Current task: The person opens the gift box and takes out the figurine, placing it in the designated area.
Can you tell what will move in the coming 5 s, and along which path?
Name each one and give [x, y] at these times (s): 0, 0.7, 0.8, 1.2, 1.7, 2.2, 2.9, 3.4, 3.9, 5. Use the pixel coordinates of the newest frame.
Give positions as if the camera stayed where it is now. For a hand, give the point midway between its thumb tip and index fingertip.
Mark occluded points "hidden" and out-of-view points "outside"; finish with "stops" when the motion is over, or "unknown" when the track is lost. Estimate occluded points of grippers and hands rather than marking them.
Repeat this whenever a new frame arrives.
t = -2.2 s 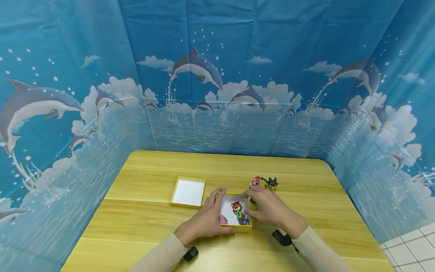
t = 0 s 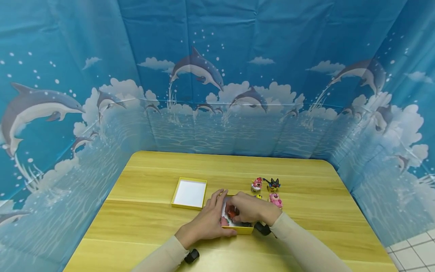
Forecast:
orange fox figurine in green shirt: [232, 212] [235, 211] [234, 211] [236, 209] [238, 208] [242, 206] [248, 204] [257, 203] [265, 203] [280, 206]
right hand: [236, 218] [235, 212] [234, 211] [236, 210] [241, 207] [244, 205] [251, 204] [253, 206] [261, 204] [278, 208]

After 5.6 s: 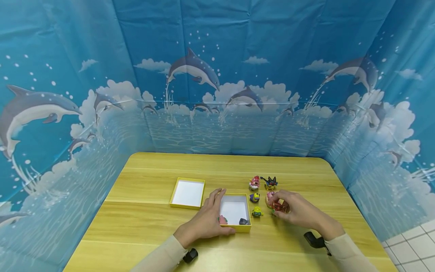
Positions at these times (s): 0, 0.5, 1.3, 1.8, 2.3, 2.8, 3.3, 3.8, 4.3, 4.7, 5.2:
small gray-blue figurine: [243, 221] [243, 221] [243, 221] [243, 221] [243, 221] [243, 221] [243, 221] [243, 221] [242, 220] [235, 216] [229, 213]
right hand: [279, 209] [280, 212] [279, 214] [279, 212] [279, 209] [276, 206] [262, 208] [249, 216] [245, 219] [238, 214] [234, 207]

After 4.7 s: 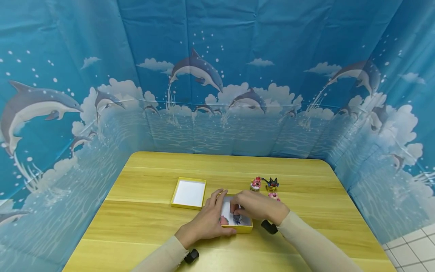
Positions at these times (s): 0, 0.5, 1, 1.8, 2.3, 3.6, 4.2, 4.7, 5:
small gray-blue figurine: [237, 218] [230, 214] [229, 214] [231, 212] [234, 211] [255, 214] [259, 223] [259, 228] [259, 228]
right hand: [240, 215] [236, 208] [235, 213] [236, 209] [238, 206] [260, 206] [265, 216] [263, 222] [263, 223]

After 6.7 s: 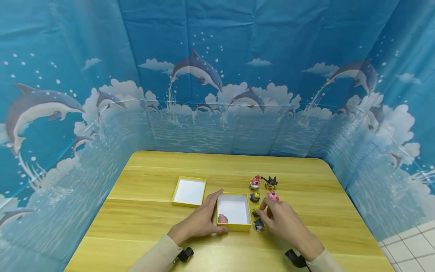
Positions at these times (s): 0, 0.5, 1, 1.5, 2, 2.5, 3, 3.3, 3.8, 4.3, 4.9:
pink starfish figurine with green shorts: [222, 219] [222, 219] [222, 219] [222, 219] [223, 219] [223, 216] [224, 215] [225, 214] [225, 212] [226, 209] [229, 208]
right hand: [266, 213] [251, 204] [236, 207] [229, 215] [229, 219] [230, 216] [232, 214] [232, 213] [231, 211] stops

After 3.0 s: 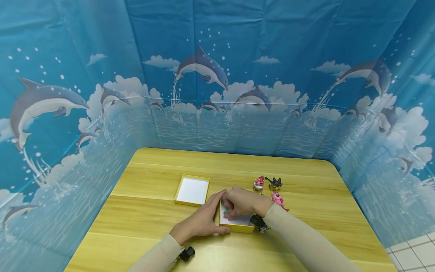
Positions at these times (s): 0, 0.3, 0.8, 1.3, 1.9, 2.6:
pink starfish figurine with green shorts: [227, 215] [228, 214] [228, 212] [229, 209] [232, 208] [237, 206]

